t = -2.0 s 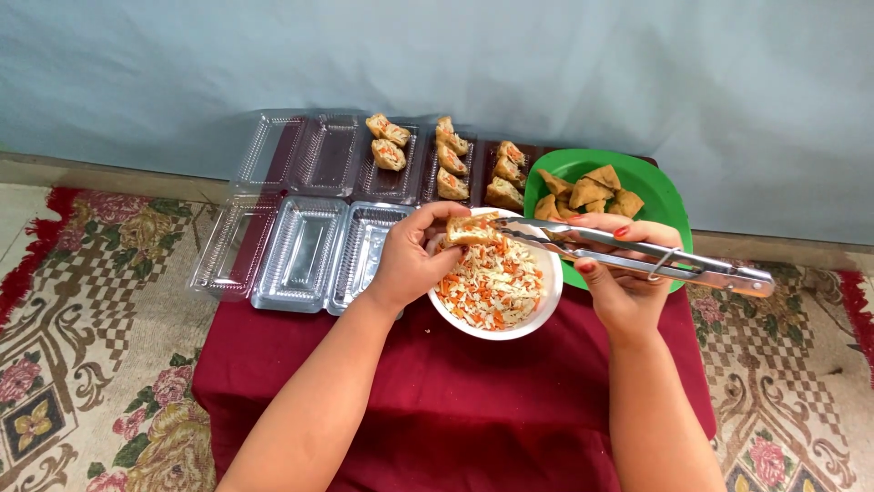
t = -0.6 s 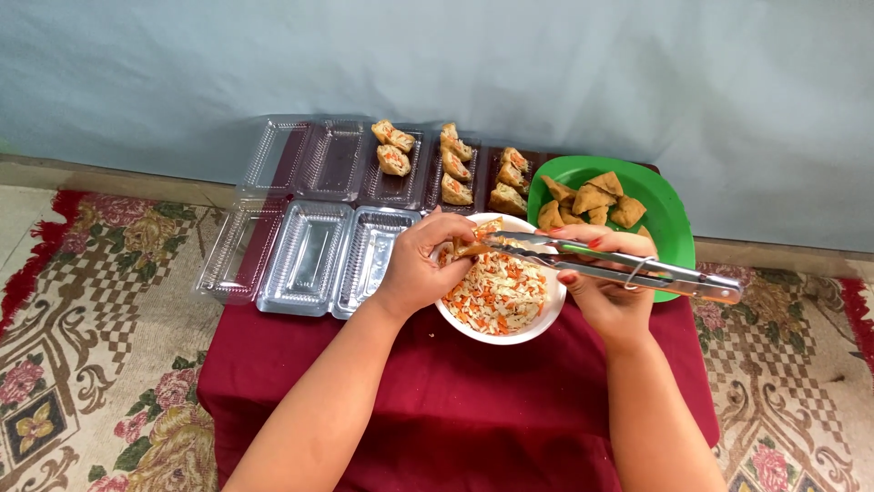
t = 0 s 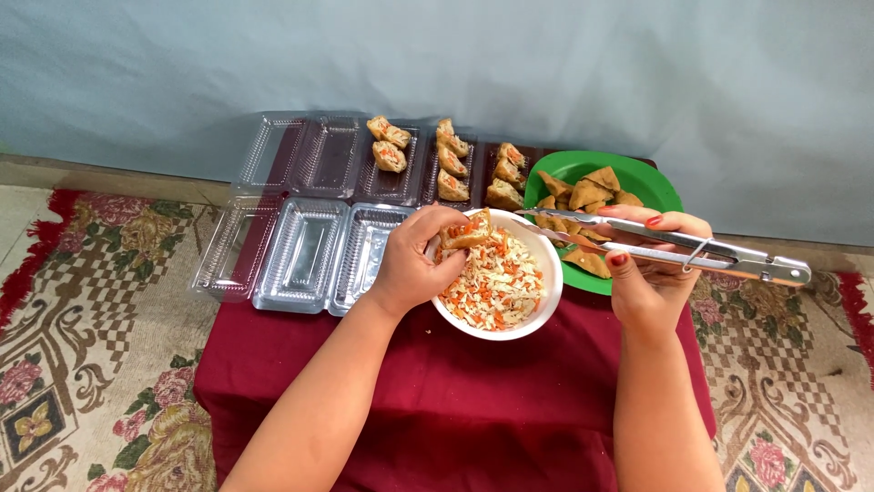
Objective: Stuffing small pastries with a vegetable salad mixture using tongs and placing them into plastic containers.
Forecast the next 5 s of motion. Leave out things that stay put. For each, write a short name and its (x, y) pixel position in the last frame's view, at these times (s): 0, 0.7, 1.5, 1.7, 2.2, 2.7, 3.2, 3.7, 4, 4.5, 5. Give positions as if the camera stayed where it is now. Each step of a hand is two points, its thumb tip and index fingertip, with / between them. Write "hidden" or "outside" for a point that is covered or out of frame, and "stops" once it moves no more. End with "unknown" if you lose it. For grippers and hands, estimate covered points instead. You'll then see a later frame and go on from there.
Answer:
metal tongs: (655, 249) (642, 241) (632, 244) (634, 246) (633, 245) (616, 254) (583, 271) (661, 250) (663, 237) (591, 272) (604, 268)
left hand: (461, 254)/(465, 229) (463, 251)/(468, 226) (466, 250)/(470, 227) (468, 251)/(470, 232) (461, 253)/(472, 221) (461, 254)/(470, 200) (463, 258)/(469, 200) (462, 255)/(466, 224) stops
right hand: (615, 249)/(663, 229) (604, 243)/(646, 224) (593, 246)/(632, 225) (594, 248)/(633, 227) (593, 250)/(630, 227) (570, 260)/(609, 235) (535, 276)/(567, 256) (624, 260)/(666, 235) (630, 249)/(670, 220) (541, 276)/(571, 258) (550, 270)/(582, 252)

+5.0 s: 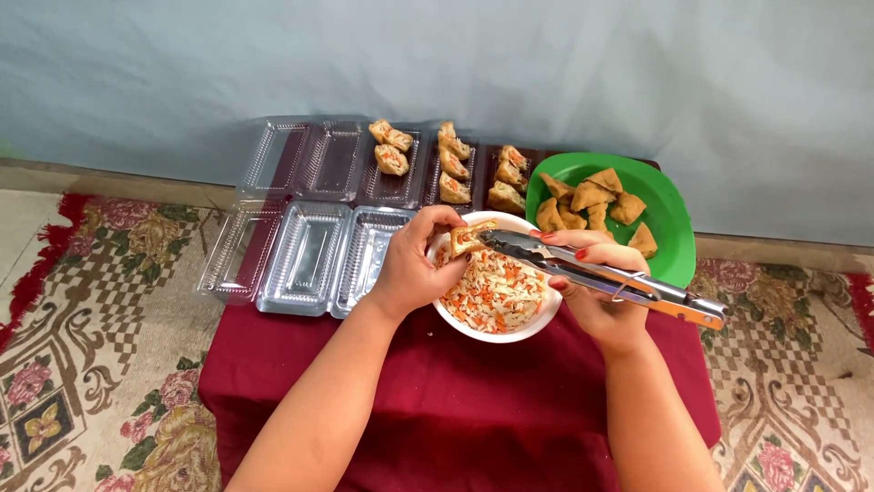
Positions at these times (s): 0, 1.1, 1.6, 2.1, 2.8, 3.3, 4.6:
metal tongs: (601, 276) (639, 250) (571, 263) (637, 249) (610, 253) (623, 253) (642, 248)
golden fried pastry: (468, 238) (462, 225) (449, 212) (468, 232) (475, 247) stops
left hand: (460, 260)/(459, 227) (459, 252)/(449, 212) (455, 238)/(432, 198) (458, 257)/(451, 218) (475, 269)/(464, 232) (475, 271)/(467, 234) (475, 270)/(471, 249)
right hand: (547, 278)/(579, 260) (596, 263)/(639, 233) (531, 280)/(553, 248) (594, 256)/(631, 236) (573, 261)/(605, 239) (583, 264)/(620, 239) (601, 256)/(638, 229)

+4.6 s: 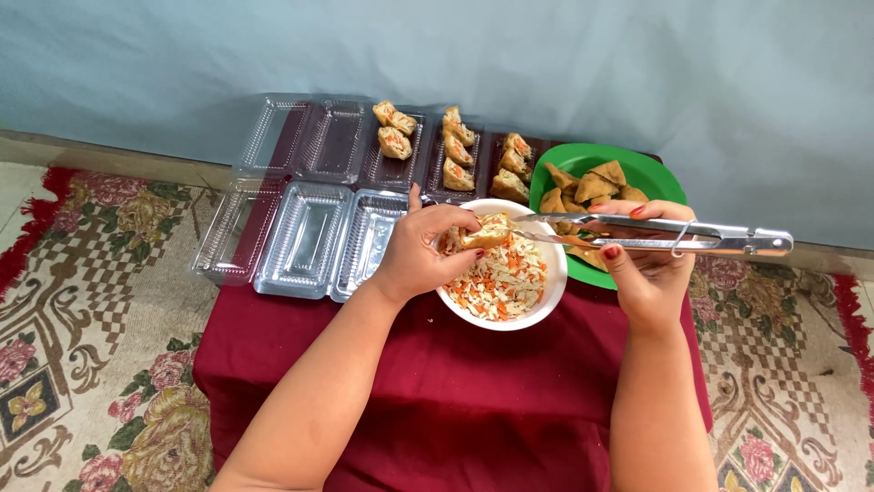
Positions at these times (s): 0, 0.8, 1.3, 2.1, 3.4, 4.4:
metal tongs: (649, 235) (638, 249) (619, 255) (625, 253) (618, 238) (639, 246)
left hand: (478, 254)/(476, 232) (472, 252)/(482, 219) (476, 255)/(479, 220) (486, 254)/(487, 236) (476, 240)/(471, 220) (480, 251)/(474, 206)
right hand: (608, 242)/(645, 216) (598, 252)/(637, 230) (576, 265)/(609, 238) (590, 264)/(617, 239) (580, 250)/(605, 221) (601, 250)/(636, 232)

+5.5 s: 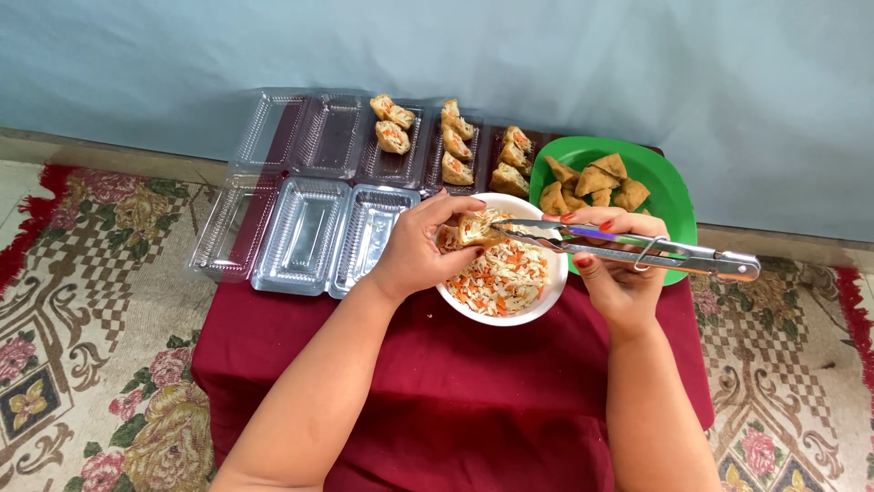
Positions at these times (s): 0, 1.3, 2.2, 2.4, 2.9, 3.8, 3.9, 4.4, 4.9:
metal tongs: (623, 247) (631, 241) (621, 215) (580, 228) (626, 238) (626, 269) stops
golden fried pastry: (475, 228) (474, 226) (467, 226) (465, 226) (456, 210) (442, 227) (443, 229) (449, 234) (454, 237)
left hand: (482, 253)/(483, 209) (478, 246)/(479, 207) (472, 239)/(486, 217) (470, 240)/(485, 211) (465, 232)/(462, 190) (447, 249)/(417, 213) (447, 250)/(420, 215) (457, 254)/(429, 216) (460, 257)/(436, 222)
right hand: (575, 251)/(612, 229) (586, 245)/(625, 225) (591, 227)/(613, 201) (536, 250)/(568, 212) (563, 255)/(602, 217) (571, 278)/(608, 251) (573, 279)/(611, 250) (564, 283)/(596, 255) (567, 273)/(603, 254)

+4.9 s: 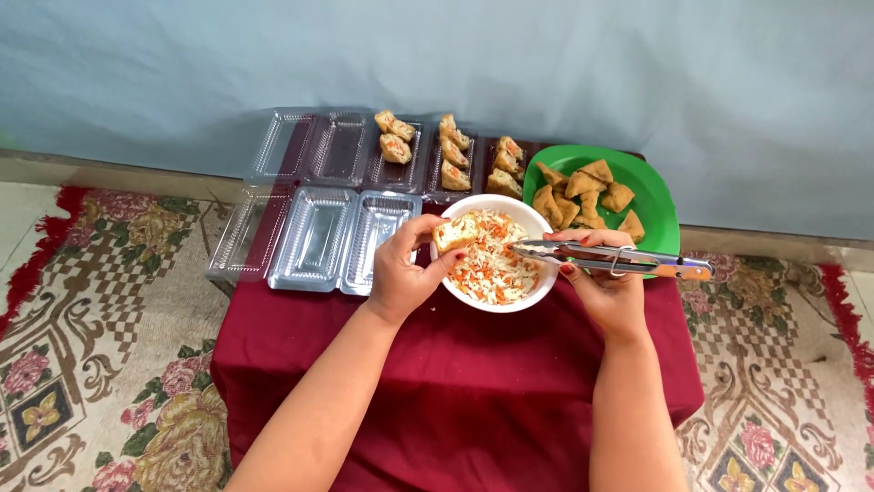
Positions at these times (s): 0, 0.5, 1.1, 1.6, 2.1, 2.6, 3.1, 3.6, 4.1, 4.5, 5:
metal tongs: (609, 260) (595, 223) (581, 218) (591, 218) (593, 221) (606, 209) (571, 226) (588, 214) (566, 219) (578, 216) (587, 215)
left hand: (460, 252)/(438, 220) (465, 251)/(443, 224) (463, 254)/(441, 224) (463, 249)/(448, 233) (462, 251)/(447, 236) (458, 248)/(450, 228) (454, 246)/(432, 213) (453, 246)/(426, 215) stops
right hand: (557, 264)/(589, 245) (539, 235)/(573, 209) (535, 233)/(560, 205) (549, 234)/(577, 202) (548, 237)/(571, 212) (563, 228)/(586, 197) (525, 241)/(543, 213) (540, 227)/(563, 206) (524, 232)/(543, 210) (532, 235)/(558, 202) (541, 235)/(565, 203)

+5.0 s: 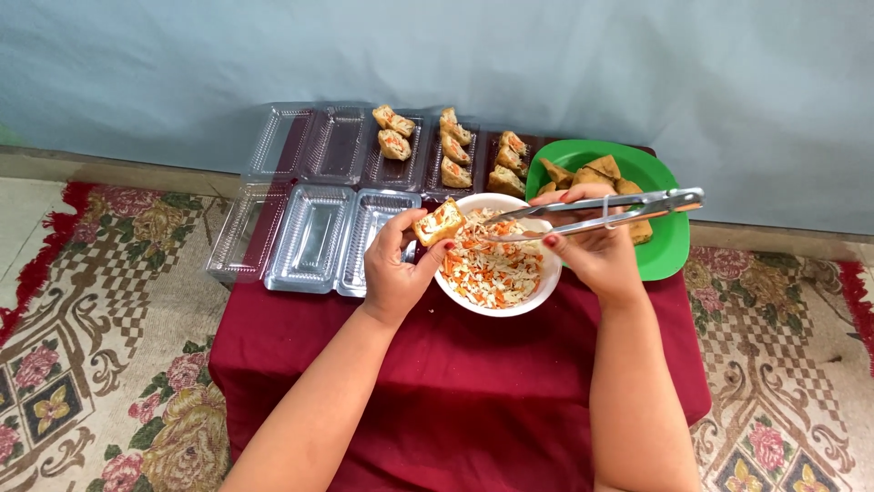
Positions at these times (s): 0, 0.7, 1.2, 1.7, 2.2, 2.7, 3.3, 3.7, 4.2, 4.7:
metal tongs: (593, 215) (605, 210) (588, 224) (628, 220) (563, 238) (625, 217) (607, 223) (602, 225) (590, 255) (584, 248)
golden fried pastry: (438, 223) (437, 222) (444, 227) (449, 234) stops
left hand: (449, 243)/(420, 212) (448, 242)/(419, 212) (453, 246)/(429, 215) (453, 249)/(436, 219) (453, 252)/(442, 221) (455, 250)/(451, 231) (455, 251)/(446, 227) (456, 251)/(441, 224) (458, 253)/(444, 228) (457, 253)/(442, 231)
right hand: (543, 236)/(569, 201) (552, 226)/(580, 193) (540, 248)/(558, 215) (576, 229)/(610, 205) (517, 250)/(544, 224) (570, 234)/(606, 203) (549, 235)/(572, 212) (543, 233)/(561, 217) (523, 256)/(557, 239) (513, 251)/(552, 225)

